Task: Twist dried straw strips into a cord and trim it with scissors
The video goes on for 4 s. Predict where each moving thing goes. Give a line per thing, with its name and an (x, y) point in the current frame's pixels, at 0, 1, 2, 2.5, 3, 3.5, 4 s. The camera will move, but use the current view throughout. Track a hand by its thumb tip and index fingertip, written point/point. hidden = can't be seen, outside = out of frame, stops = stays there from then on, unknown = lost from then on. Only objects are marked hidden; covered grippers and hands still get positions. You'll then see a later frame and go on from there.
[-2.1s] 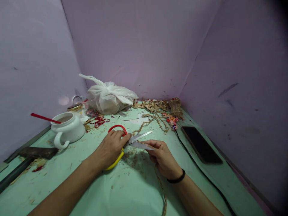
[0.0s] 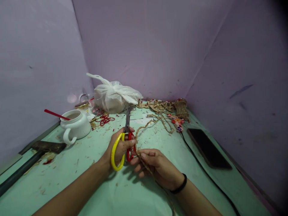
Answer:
scissors with red and yellow handles: (126, 136) (132, 146) (125, 139) (121, 138) (121, 138) (126, 138) (130, 141)
twisted straw cord: (139, 154) (158, 147) (137, 152) (130, 148) (129, 147) (135, 147) (139, 150)
left hand: (137, 141)/(133, 131) (125, 150)/(133, 141) (134, 136)/(133, 140) (130, 138)/(127, 133) (129, 138)/(127, 134) (135, 144)/(133, 136) (143, 149)/(138, 140)
right hand: (139, 155)/(133, 157) (154, 142)/(154, 139) (138, 155)/(135, 155) (172, 130)/(171, 128) (177, 130)/(179, 127) (147, 137)/(144, 138) (138, 156)/(137, 141)

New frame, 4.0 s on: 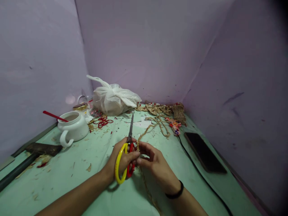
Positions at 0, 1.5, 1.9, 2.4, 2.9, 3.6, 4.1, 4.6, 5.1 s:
twisted straw cord: (138, 153) (149, 155) (150, 155) (149, 151) (149, 148) (147, 152) (139, 150) (141, 151) (149, 150)
left hand: (141, 152)/(137, 143) (125, 150)/(135, 140) (125, 150)/(133, 145) (123, 150)/(132, 144) (124, 147)/(134, 139) (124, 149)/(132, 143) (137, 148)/(134, 140) (145, 156)/(141, 148) (124, 150)/(134, 140)
right hand: (136, 160)/(135, 144) (145, 152)/(142, 145) (147, 153)/(144, 145) (147, 151)/(145, 142) (147, 152)/(142, 142) (145, 151)/(143, 148) (139, 156)/(138, 148) (143, 148)/(142, 141) (146, 146)/(145, 142)

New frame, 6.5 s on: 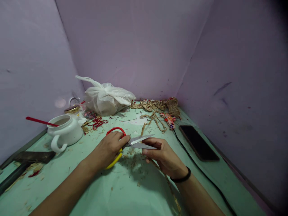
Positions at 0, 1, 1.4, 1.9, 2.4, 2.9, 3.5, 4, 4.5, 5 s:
scissors with red and yellow handles: (129, 143) (116, 137) (129, 144) (129, 144) (126, 144) (126, 141) (128, 143) (120, 138) (126, 143) (130, 145)
twisted straw cord: (144, 149) (142, 145) (142, 149) (142, 149) (142, 147) (141, 144) (140, 146) (136, 148) (136, 147) (140, 147)
left hand: (122, 146)/(129, 141) (112, 142)/(121, 137) (124, 144)/(131, 139) (124, 145)/(131, 140) (122, 147)/(128, 145) (119, 145)/(129, 136) (124, 146)/(131, 141) (131, 142)/(129, 135) (138, 149)/(133, 141) (140, 150)/(137, 144)
right hand: (142, 154)/(139, 144) (141, 151)/(139, 141) (139, 153)/(136, 144) (137, 154)/(135, 146) (139, 151)/(138, 145) (138, 147)/(136, 138) (136, 150)/(133, 146) (133, 153)/(132, 146) (139, 145)/(137, 140) (142, 142)/(141, 138)

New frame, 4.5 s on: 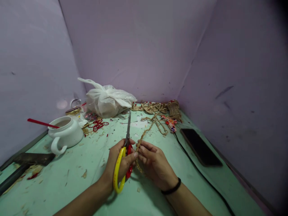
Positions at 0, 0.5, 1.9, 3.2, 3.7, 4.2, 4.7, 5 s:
scissors with red and yellow handles: (126, 146) (130, 148) (126, 145) (125, 144) (126, 143) (125, 147) (125, 143) (132, 150)
twisted straw cord: (137, 151) (141, 151) (148, 147) (143, 153) (137, 149) (136, 150) (144, 150) (142, 154)
left hand: (138, 153)/(134, 145) (140, 154)/(138, 148) (119, 152)/(129, 139) (119, 146)/(128, 140) (137, 149)/(133, 142) (138, 151)/(133, 142) (129, 149)/(131, 142) (126, 158)/(135, 143)
right hand: (140, 148)/(138, 143) (142, 145)/(142, 141) (146, 144)/(145, 134) (142, 154)/(134, 147) (135, 153)/(133, 142) (137, 153)/(135, 143) (142, 145)/(141, 142) (142, 147)/(139, 145)

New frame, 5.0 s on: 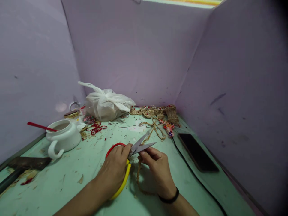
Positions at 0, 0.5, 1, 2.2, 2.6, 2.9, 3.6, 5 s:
scissors with red and yellow handles: (130, 154) (129, 155) (124, 149) (124, 144) (119, 138) (119, 144) (127, 134) (124, 134)
twisted straw cord: (140, 158) (140, 159) (140, 156) (140, 154) (139, 153) (137, 155) (133, 155) (140, 155)
left hand: (124, 163)/(133, 147) (122, 161)/(131, 150) (117, 157)/(126, 144) (118, 144)/(127, 141) (125, 143)/(126, 138) (128, 148)/(128, 142) (139, 139)/(133, 132) (133, 136)/(131, 134)
right hand: (140, 151)/(137, 149) (140, 153)/(136, 156) (139, 152)/(139, 144) (140, 159)/(140, 161) (137, 154)/(137, 142) (136, 156)/(136, 144) (127, 165)/(134, 158) (138, 152)/(139, 147)

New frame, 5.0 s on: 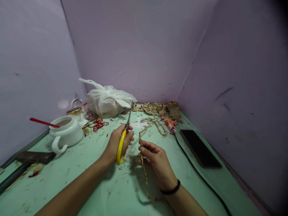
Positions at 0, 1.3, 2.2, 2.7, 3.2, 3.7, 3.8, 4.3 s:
scissors with red and yellow handles: (126, 130) (124, 147) (123, 145) (131, 146) (131, 146) (130, 148) (130, 149) (127, 146)
twisted straw cord: (141, 151) (152, 147) (148, 148) (141, 153) (141, 152) (141, 153) (142, 154) (144, 150)
left hand: (134, 133)/(132, 130) (118, 151)/(128, 143) (117, 150)/(127, 138) (126, 150)/(132, 136) (126, 153)/(132, 137) (125, 153)/(131, 139) (126, 153)/(132, 140) (121, 150)/(129, 135)
right hand: (139, 148)/(140, 143) (151, 141)/(150, 134) (145, 144)/(144, 137) (139, 150)/(137, 143) (140, 149)/(136, 144) (140, 148)/(137, 148) (140, 149)/(137, 147) (141, 148)/(138, 141)

